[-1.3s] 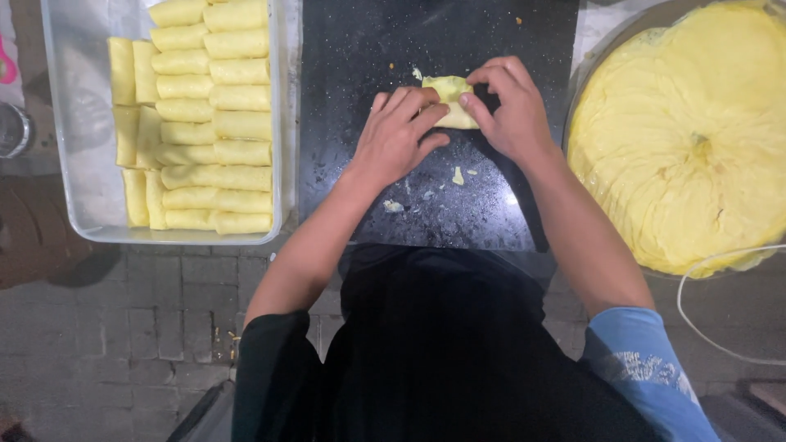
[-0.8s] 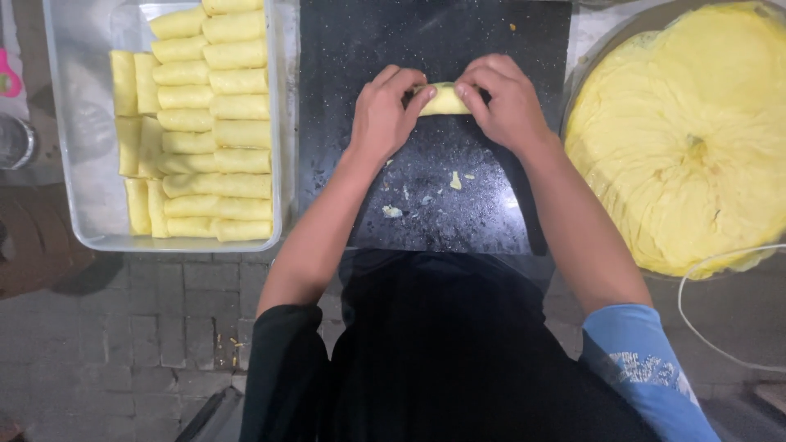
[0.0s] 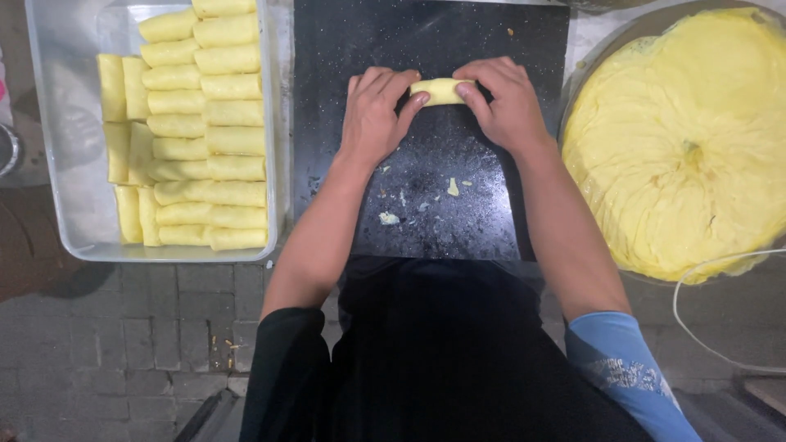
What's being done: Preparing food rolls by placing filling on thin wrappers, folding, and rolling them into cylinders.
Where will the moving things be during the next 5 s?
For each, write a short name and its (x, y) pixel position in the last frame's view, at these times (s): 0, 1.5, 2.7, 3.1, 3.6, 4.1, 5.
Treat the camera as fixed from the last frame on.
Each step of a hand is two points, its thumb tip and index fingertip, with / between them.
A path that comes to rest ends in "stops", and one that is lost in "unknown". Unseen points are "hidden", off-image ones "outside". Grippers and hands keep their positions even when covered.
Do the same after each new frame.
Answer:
yellow filled roll: (441, 92) (283, 180) (199, 188) (202, 205) (199, 221) hidden hidden
left hand: (426, 95)/(419, 79) (267, 235)/(254, 195) (165, 220)/(178, 191) (176, 241)/(187, 199) (172, 248)/(190, 220) (193, 192)/(200, 165) (498, 162)/(485, 151)
right hand: (460, 86)/(456, 77) (443, 135)/(437, 103) (445, 122)/(442, 112) (446, 119)/(442, 110) (447, 116)/(441, 107) (478, 129)/(476, 115) (767, 96)/(776, 106)

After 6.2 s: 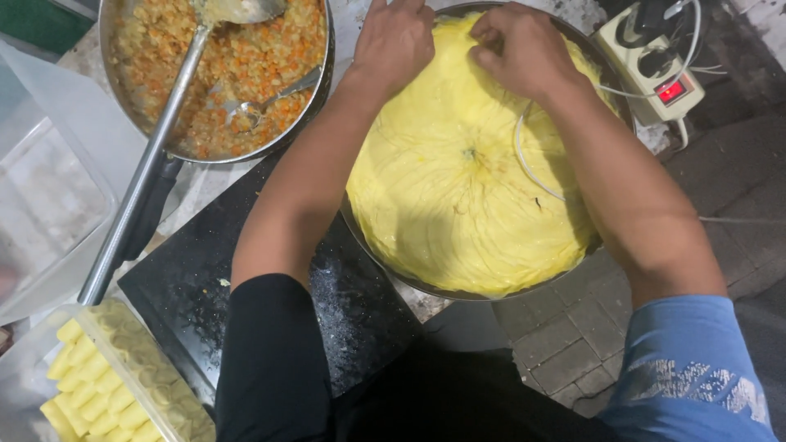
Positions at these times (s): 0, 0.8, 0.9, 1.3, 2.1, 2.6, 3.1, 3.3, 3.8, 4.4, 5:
thin yellow wrapper: (457, 55) (429, 126) (422, 148) (333, 297) (284, 316) (275, 330) (272, 325) (271, 326) stops
metal fork: (270, 99) (270, 99) (270, 99) (270, 99) (270, 99) (270, 99) (254, 115) (261, 104) (288, 91) (281, 97) (299, 79)
left hand: (417, 30)/(420, 34) (375, 123)/(391, 115) (363, 151)/(377, 142) (226, 332)/(235, 327) (200, 336)/(200, 324) (265, 355)/(237, 332) (290, 397)/(264, 383) (282, 398)/(264, 386) (270, 406)/(256, 394) (273, 399)/(260, 387) (275, 401)/(259, 390)
right hand: (477, 52)/(476, 37) (457, 140)/(451, 120) (452, 162)/(448, 139) (357, 291)/(348, 274) (255, 283)/(254, 273) (261, 316)/(247, 293) (249, 138)/(252, 123) (259, 126)/(253, 116) (289, 95)/(309, 89) (297, 103)/(299, 98) (315, 93)/(293, 87)

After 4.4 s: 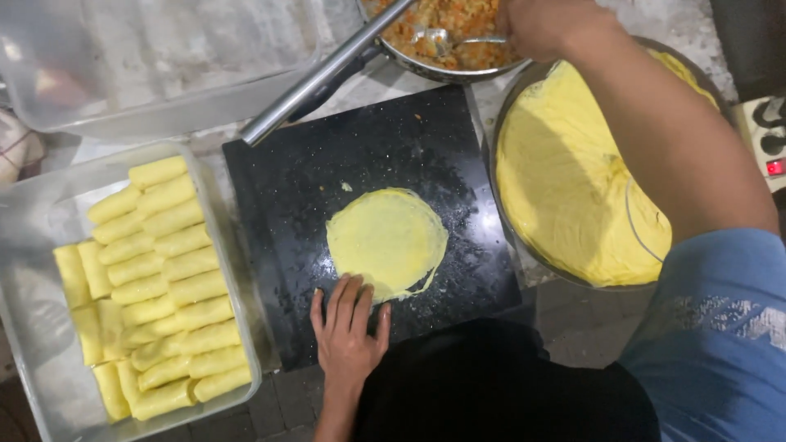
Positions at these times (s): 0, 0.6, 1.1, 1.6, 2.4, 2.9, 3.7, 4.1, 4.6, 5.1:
thin yellow wrapper: (386, 242) (387, 247) (390, 251) (392, 254) (379, 259) (380, 249) (386, 242) (388, 240) (384, 244) (382, 253)
metal fork: (467, 41) (518, 29) (499, 60) (499, 60) (437, 271) (431, 258) (440, 284) (461, 258) (478, 226) hidden
portion of orange vegetable filling: hidden hidden hidden (463, 49) (395, 275) (395, 274) (396, 271) (401, 260) (393, 264) (388, 270)
left hand: (387, 305)/(373, 289) (388, 307)/(374, 292) (390, 312)/(374, 297) (390, 310)/(376, 296) (379, 308)/(371, 292) (399, 286)/(404, 261) (389, 294)/(387, 263) (404, 277)/(393, 255) (377, 275)/(374, 260) (367, 291)/(365, 272)
right hand: (518, 45)/(514, 43) (585, 36)/(543, 27) (543, 59)/(523, 61) (541, 71)/(525, 77) (467, 278)/(448, 273) (469, 280)/(455, 273) (487, 307)/(476, 303) (508, 290)/(495, 287) (529, 258)/(514, 251) (509, 188)/(505, 177)

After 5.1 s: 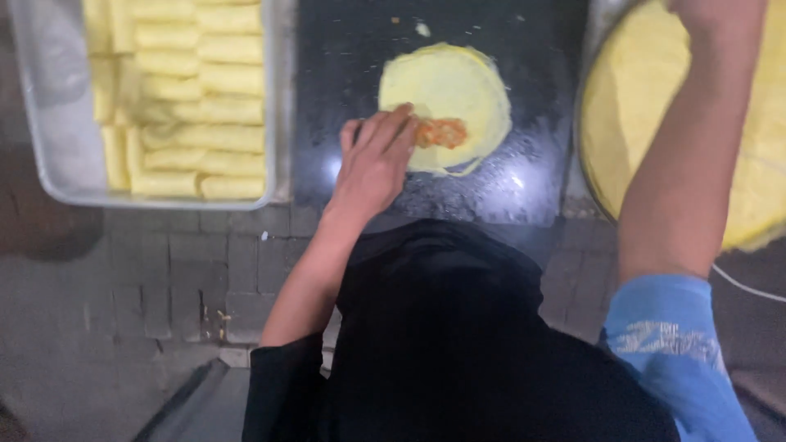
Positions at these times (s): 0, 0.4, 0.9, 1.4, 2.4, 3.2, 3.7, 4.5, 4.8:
thin yellow wrapper: (445, 107) (447, 101) (449, 100) (447, 86) (449, 95) (449, 83) (452, 75) stops
left hand: (412, 145)/(417, 123) (432, 171)/(422, 160) (437, 159)/(431, 149) (432, 107)/(429, 104) (401, 129)/(394, 116) (437, 134)/(436, 128) (442, 85)/(456, 52) (437, 102)/(446, 88) (447, 98)/(445, 70)
right hand: (615, 79)/(615, 66) (458, 184)/(466, 158) (448, 154)/(454, 149) (457, 110)/(463, 107) (491, 141)/(495, 131) (452, 140)/(450, 115) (465, 82)/(471, 52) (464, 104)/(470, 90) (471, 70)/(470, 60)

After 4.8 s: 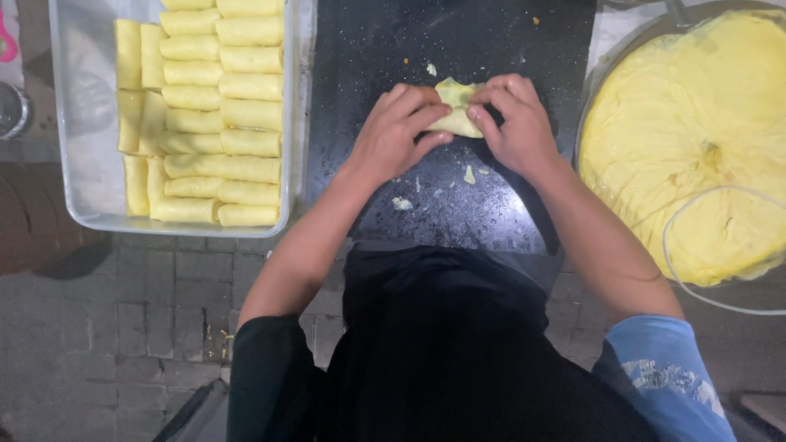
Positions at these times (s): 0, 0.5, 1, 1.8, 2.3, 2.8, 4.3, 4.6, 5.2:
thin yellow wrapper: (457, 113) (459, 104) (461, 97) (470, 99) (451, 179) (235, 181) hidden hidden hidden
left hand: (450, 136)/(448, 111) (448, 104)/(448, 86) (446, 77)/(441, 73) (455, 116)/(460, 83) (432, 175)/(444, 158) (222, 207)/(223, 161) (208, 158)/(206, 139) (468, 141)/(470, 123) (753, 72)/(768, 63)
right hand: (473, 110)/(472, 101) (468, 117)/(469, 88) (474, 101)/(476, 81) (469, 116)/(467, 82) (442, 205)/(425, 139) (245, 218)/(203, 156) (584, 100)/(582, 90) (744, 118)/(763, 131) outside

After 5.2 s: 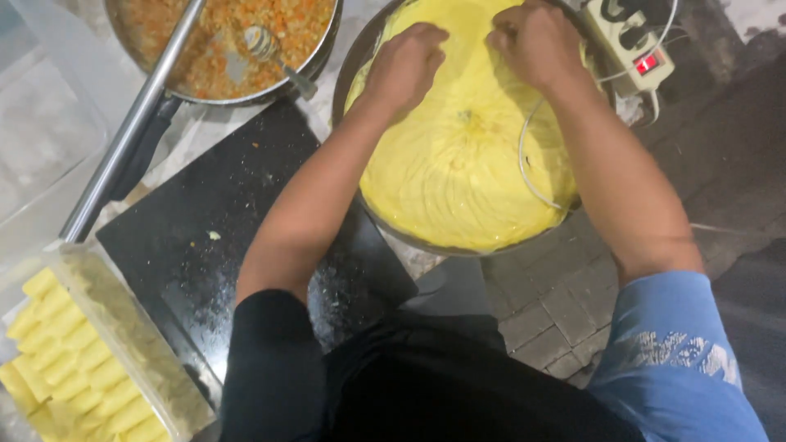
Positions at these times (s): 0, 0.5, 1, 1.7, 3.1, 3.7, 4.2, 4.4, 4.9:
thin yellow wrapper: (469, 49) (476, 33) (479, 28) (427, 83) (255, 273) (251, 272) (244, 272) stops
metal fork: (280, 64) (280, 64) (280, 64) (280, 64) (280, 64) (264, 42) (261, 45) stops
left hand: (435, 55)/(443, 37) (456, 16)/(473, 7) (457, 9)/(455, 19) (374, 76)/(395, 68) (209, 268)/(195, 253) (266, 342)/(250, 323) (256, 339)/(244, 322) stops
right hand: (496, 38)/(500, 41) (486, 24)/(488, 29) (470, 55)/outside (453, 92)/(451, 81) (267, 228)/(255, 209) (275, 34)/(311, 42) (321, 59)/(321, 54) (268, 66)/(276, 59) (268, 44)/(274, 41)

